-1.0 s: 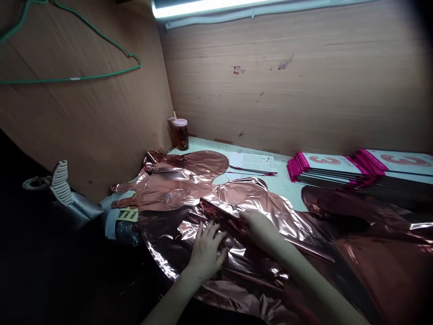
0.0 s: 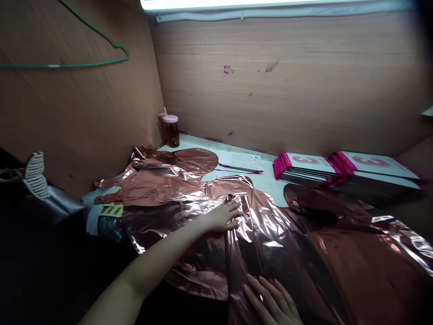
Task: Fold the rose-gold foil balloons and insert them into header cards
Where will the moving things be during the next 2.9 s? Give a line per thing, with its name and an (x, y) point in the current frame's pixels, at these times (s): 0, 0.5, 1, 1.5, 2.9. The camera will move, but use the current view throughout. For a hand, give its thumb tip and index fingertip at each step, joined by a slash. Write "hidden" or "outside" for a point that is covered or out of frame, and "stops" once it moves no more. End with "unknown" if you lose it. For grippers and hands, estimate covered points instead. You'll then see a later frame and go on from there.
rose-gold foil balloon: (242, 257) (240, 259) (245, 266) (241, 269) (242, 250)
left hand: (239, 227)/(242, 215) (230, 256)/(239, 241) (233, 260)/(243, 247) (226, 292)/(244, 268) (224, 254)/(225, 252)

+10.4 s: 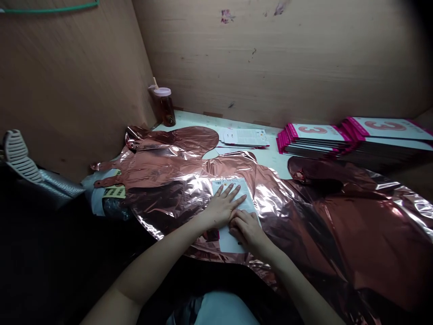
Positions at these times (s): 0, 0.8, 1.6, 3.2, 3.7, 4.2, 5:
pink and white header card: (235, 215) (239, 217) (236, 208) (316, 129) (313, 127) stops
rose-gold foil balloon: (191, 199) (191, 199) (191, 199) (191, 199) (204, 202) (173, 223) (335, 226)
left hand: (240, 211)/(246, 197) (244, 216)/(246, 208) (225, 234)/(233, 227) unknown
right hand: (231, 225)/(233, 229) (253, 291)/(246, 292) (252, 238)/(244, 229) (298, 134)/(301, 128) (176, 191)/(177, 190) (122, 189)/(130, 188) outside

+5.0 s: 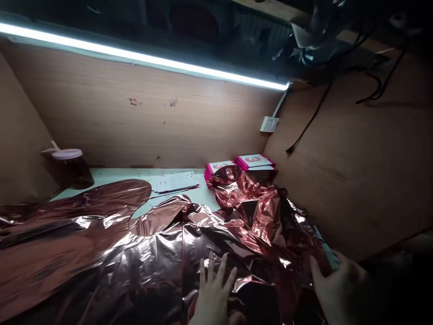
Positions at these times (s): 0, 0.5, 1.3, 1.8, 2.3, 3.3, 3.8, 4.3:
rose-gold foil balloon: (247, 244) (245, 243) (262, 257) (283, 246) (272, 238) (259, 223) (218, 225) (189, 227)
left hand: (246, 321)/(238, 267) (190, 233)/(187, 220) (228, 308)/(233, 296) (268, 204)/(267, 202) unknown
right hand: (305, 249)/(313, 246) (283, 254)/(282, 237) outside/(262, 300) (325, 297)/(307, 298) (339, 260)/(344, 261) (256, 266)/(249, 264) unknown

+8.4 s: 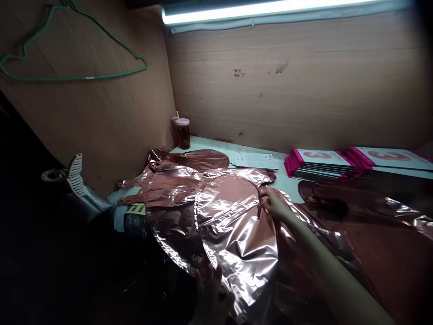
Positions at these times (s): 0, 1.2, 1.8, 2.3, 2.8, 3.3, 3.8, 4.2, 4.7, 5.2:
rose-gold foil balloon: (235, 235) (250, 230) (251, 221) (251, 225) (251, 221) (257, 224) (265, 228) (261, 239) (258, 233) (263, 234)
left hand: (223, 290)/(233, 284) (236, 283)/(245, 262) (218, 222)/(217, 229) (222, 226)/(221, 220) (271, 257)/(274, 236) (269, 257)/(274, 237) (262, 264)/(256, 228) (224, 243)/(227, 250) (220, 221)/(220, 221) (265, 254)/(268, 233)
right hand: (263, 202)/(259, 198) (285, 285)/(268, 259) (283, 226)/(289, 240) (287, 234)/(287, 243) (245, 202)/(242, 193) (301, 242)/(300, 234) (298, 265)/(289, 245) (323, 285)/(312, 278) (296, 243)/(295, 252) (275, 251)/(270, 232)

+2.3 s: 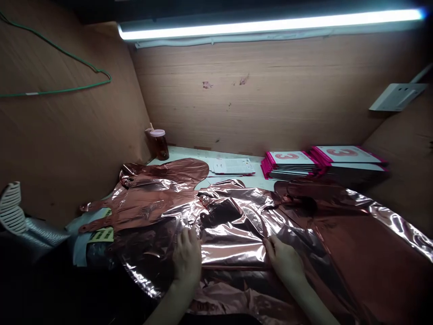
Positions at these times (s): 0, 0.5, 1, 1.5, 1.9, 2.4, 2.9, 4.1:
rose-gold foil balloon: (231, 235) (231, 231) (238, 232) (245, 236) (238, 251) (238, 243) (243, 243) (243, 245)
left hand: (201, 240)/(201, 234) (252, 267)/(254, 243) (250, 268)/(254, 244) (242, 277)/(236, 237) (200, 262)/(205, 268) (199, 236)/(200, 236) (246, 265)/(248, 241) (245, 265)/(244, 239)
right hand: (267, 239)/(268, 248) (225, 211)/(221, 202) (279, 245)/(279, 237) (279, 271)/(268, 251) (297, 292)/(289, 285) (274, 248)/(275, 257) (255, 260)/(249, 240) unknown

